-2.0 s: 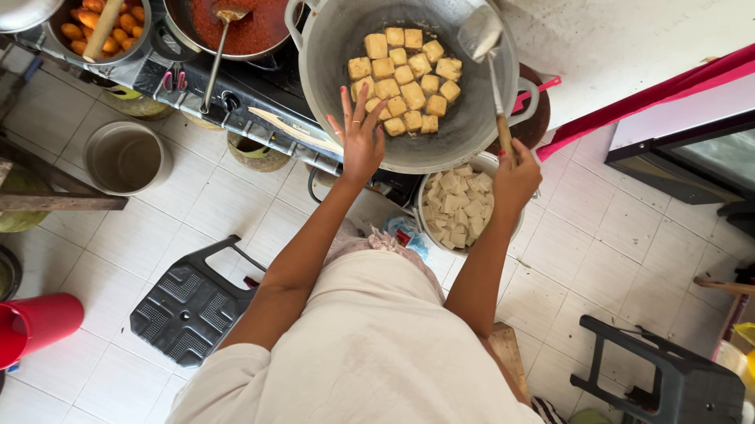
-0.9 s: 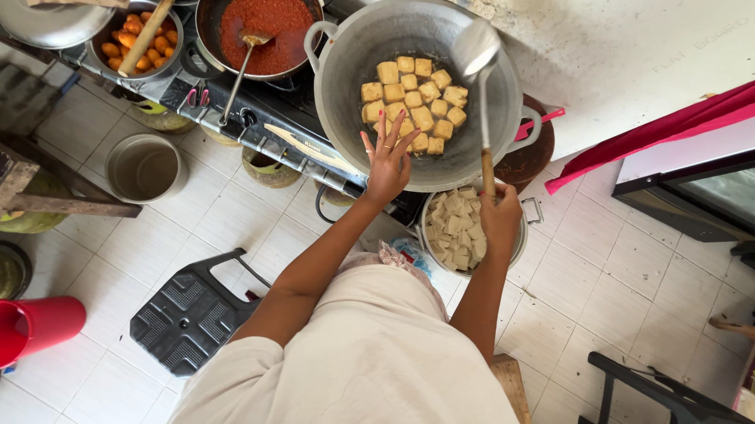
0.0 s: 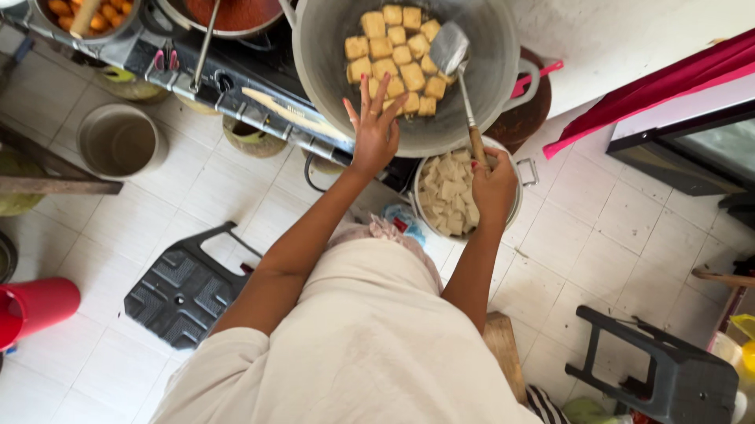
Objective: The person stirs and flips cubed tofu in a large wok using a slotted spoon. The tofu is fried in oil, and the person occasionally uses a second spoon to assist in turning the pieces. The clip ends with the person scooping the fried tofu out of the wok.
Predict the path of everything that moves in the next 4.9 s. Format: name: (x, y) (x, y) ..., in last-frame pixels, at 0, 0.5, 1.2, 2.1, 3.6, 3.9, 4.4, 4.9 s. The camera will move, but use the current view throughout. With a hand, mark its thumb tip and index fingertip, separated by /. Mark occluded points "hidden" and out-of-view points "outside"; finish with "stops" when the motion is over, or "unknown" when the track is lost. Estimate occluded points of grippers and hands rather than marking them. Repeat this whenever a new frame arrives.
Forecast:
metal spatula with wooden handle: (464, 92) (463, 106) (431, 110) (468, 116) (470, 143) (466, 138) (495, 127) (500, 111)
batch of golden fried tofu cubes: (396, 61) (405, 68) (410, 79) (413, 85) (412, 94) (414, 99) (422, 94) (423, 94)
left hand: (389, 121)/(407, 98) (379, 118)/(399, 93) (373, 120)/(390, 94) (371, 126)/(388, 100) (381, 133)/(395, 110) (379, 134)/(394, 111) (379, 135)/(392, 112) (386, 140)/(400, 117)
right hand: (477, 162)/(486, 148) (475, 170)/(485, 158) (454, 170)/(461, 155) (477, 179)/(484, 165) (489, 197)/(498, 183) (488, 194)/(497, 181) (502, 184)/(510, 173) (501, 152)/(508, 143)

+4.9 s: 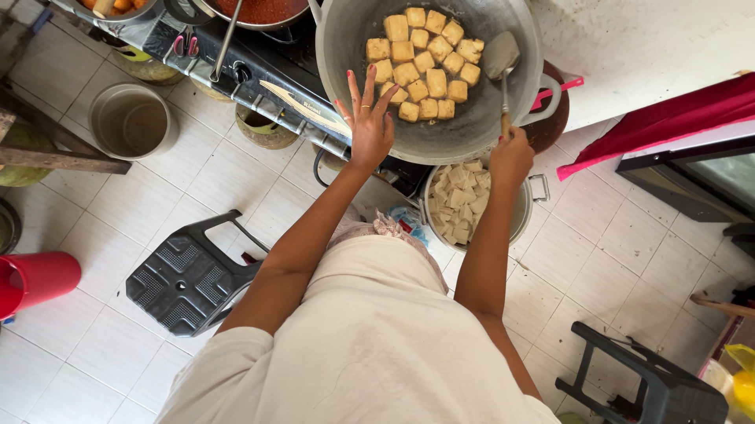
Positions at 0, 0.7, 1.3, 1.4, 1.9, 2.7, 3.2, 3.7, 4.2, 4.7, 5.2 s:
metal spatula with wooden handle: (505, 90) (479, 96) (498, 105) (501, 107) (525, 101) (508, 97) (554, 101) (504, 119) (512, 113) (505, 109) (512, 96)
batch of golden fried tofu cubes: (423, 65) (422, 69) (424, 71) (424, 72) (446, 79) (446, 79) (446, 79) (446, 79) (483, 72) (493, 66) (500, 70)
left hand: (382, 116)/(398, 90) (384, 118)/(399, 93) (394, 118)/(410, 95) (395, 118)/(412, 95) (398, 116)/(417, 92) (393, 113)/(412, 92) (394, 129)/(413, 106) (414, 125)/(430, 106) (415, 129)/(424, 92) (413, 126)/(426, 92) (417, 126)/(430, 93)
right hand: (504, 133)/(511, 125) (495, 127)/(498, 120) (520, 153)/(519, 143) (523, 161)/(523, 150) (524, 172)/(532, 157) (506, 152)/(510, 137) (544, 172)/(561, 158) (510, 184)/(521, 168) (510, 174)/(522, 157) (510, 162)/(520, 147) (520, 167)/(531, 149)

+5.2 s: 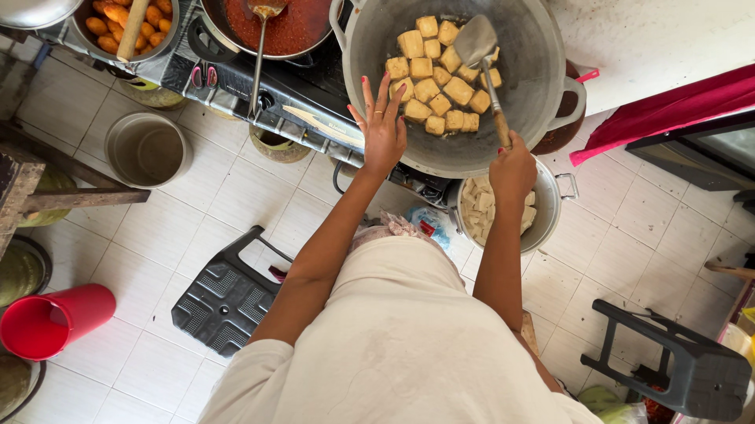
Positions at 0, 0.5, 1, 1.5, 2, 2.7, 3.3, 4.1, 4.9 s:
metal spatula with wooden handle: (490, 80) (489, 97) (507, 126) (510, 117) (519, 134) (503, 98) (486, 94) (491, 102) (491, 92)
batch of golden fried tofu cubes: (441, 75) (437, 84) (442, 78) (454, 33) outside outside hidden outside hidden
left hand: (396, 120)/(406, 85) (393, 123)/(404, 97) (392, 131)/(407, 107) (395, 120)/(406, 88) (389, 119)/(401, 88) (378, 111)/(391, 79) (380, 106)/(396, 72) (381, 103)/(393, 70) (376, 102)/(391, 68)
right hand: (504, 151)/(513, 132) (500, 164)/(507, 143) (530, 191)/(535, 169) (525, 187)/(530, 162) (544, 206)/(550, 179) (517, 171)/(522, 141) (525, 175)/(528, 147) (522, 170)/(525, 143) (531, 174)/(536, 145)

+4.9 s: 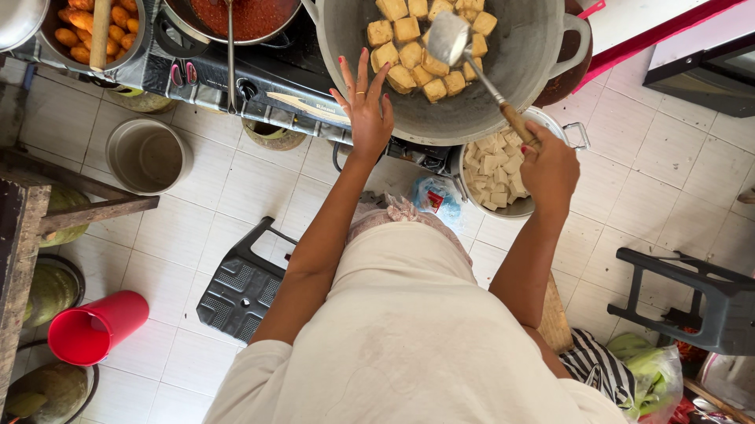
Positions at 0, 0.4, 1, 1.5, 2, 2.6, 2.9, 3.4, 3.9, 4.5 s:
metal spatula with wooden handle: (483, 78) (493, 73) (495, 73) (500, 92) (491, 88) (496, 92) (481, 105) (480, 102) (464, 89) (437, 91)
batch of golden fried tofu cubes: (428, 42) (428, 38) (428, 31) (429, 30) (426, 31) (422, 24) (420, 29) (422, 34) stops
right hand: (526, 147)/(528, 121) (527, 143)/(529, 116) (534, 144)/(536, 116) (540, 153)/(542, 130) (548, 148)/(544, 126) (546, 149)/(543, 127) (534, 148)/(529, 129) (551, 156)/(541, 135) (525, 144)/(519, 122) (492, 144)/(486, 124)

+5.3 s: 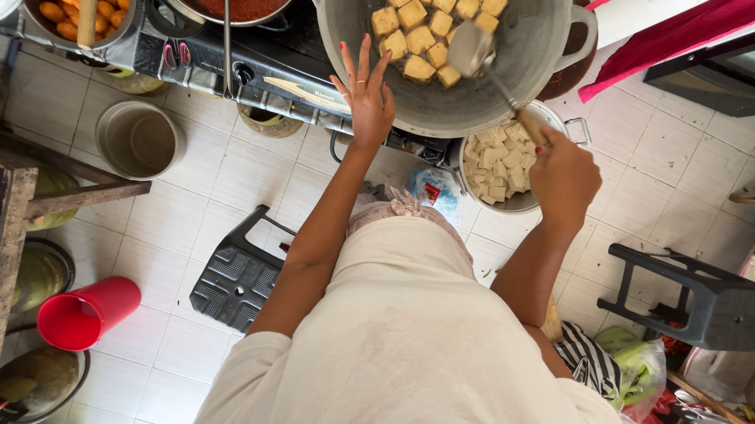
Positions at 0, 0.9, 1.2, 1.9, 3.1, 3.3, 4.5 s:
metal spatula with wooden handle: (499, 86) (488, 21) (483, 15) outside (502, 22) (500, 18) (478, 49)
batch of golden fried tofu cubes: (434, 29) (434, 10) (436, 5) (437, 6) (434, 8) (436, 7) (438, 1)
right hand: (544, 147)/(545, 129) (504, 75)/(506, 64) (507, 60)/(507, 51) (498, 61)/(504, 41) (517, 97)/(528, 74) (515, 93)/(523, 70) (525, 113)/(525, 89)

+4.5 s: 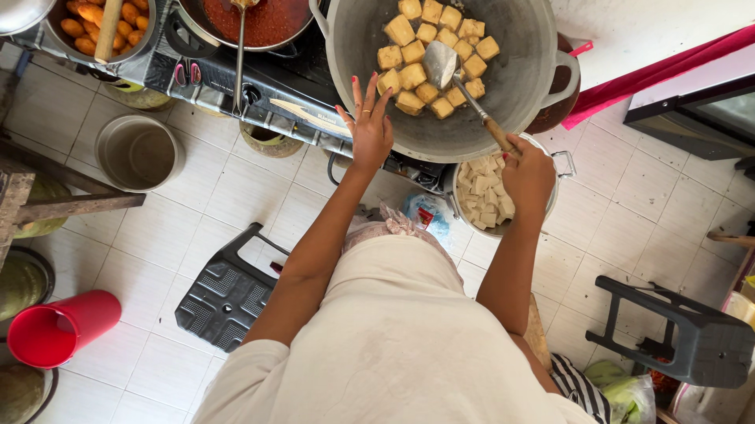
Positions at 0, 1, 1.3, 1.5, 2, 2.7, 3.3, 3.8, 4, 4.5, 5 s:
metal spatula with wooden handle: (470, 99) (449, 94) (450, 93) (450, 98) (446, 99) (448, 85) (434, 99) (444, 79) (443, 95) (475, 66) (464, 72)
left hand: (384, 120)/(392, 92) (367, 122)/(384, 86) (370, 121)/(388, 88) (370, 121)/(389, 89) (372, 117)/(392, 86) (369, 119)/(388, 88) (371, 117)/(390, 86) stops
right hand: (510, 156)/(510, 135) (491, 158)/(492, 137) (484, 153)/(485, 132) (499, 162)/(497, 139) (498, 155)/(494, 133) (493, 150)/(490, 125) (488, 151)/(480, 131) (491, 145)/(488, 124) (500, 154)/(492, 133) (487, 137)/(497, 129) (463, 124)/(477, 113)

